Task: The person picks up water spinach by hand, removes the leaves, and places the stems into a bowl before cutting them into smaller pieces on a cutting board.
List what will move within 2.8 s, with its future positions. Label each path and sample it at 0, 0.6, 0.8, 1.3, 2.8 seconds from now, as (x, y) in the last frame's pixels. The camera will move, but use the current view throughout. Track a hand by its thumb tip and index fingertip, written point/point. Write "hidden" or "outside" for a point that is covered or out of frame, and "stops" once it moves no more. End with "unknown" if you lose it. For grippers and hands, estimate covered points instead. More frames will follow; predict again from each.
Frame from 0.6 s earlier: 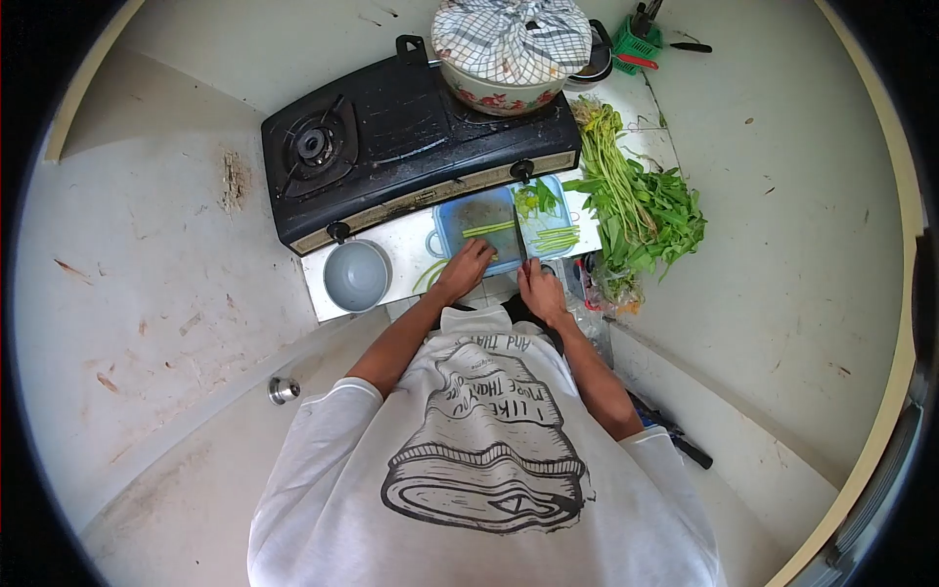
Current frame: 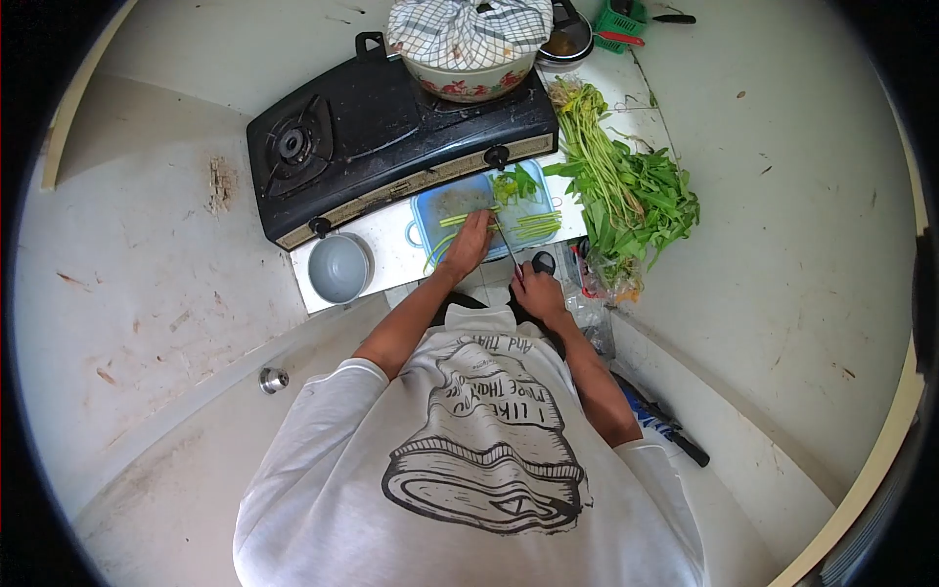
kitchen knife: (509, 249) (508, 253) (506, 248) (506, 247) (450, 250)
left hand: (490, 233)/(491, 219) (444, 255)/(439, 240) (444, 251)/(440, 242) (437, 247)/(434, 242) (432, 246)/(431, 240)
right hand: (515, 277)/(526, 273) (510, 278)/(522, 275) (509, 278)/(521, 275) (508, 277)/(521, 274) (458, 276)/(471, 271)

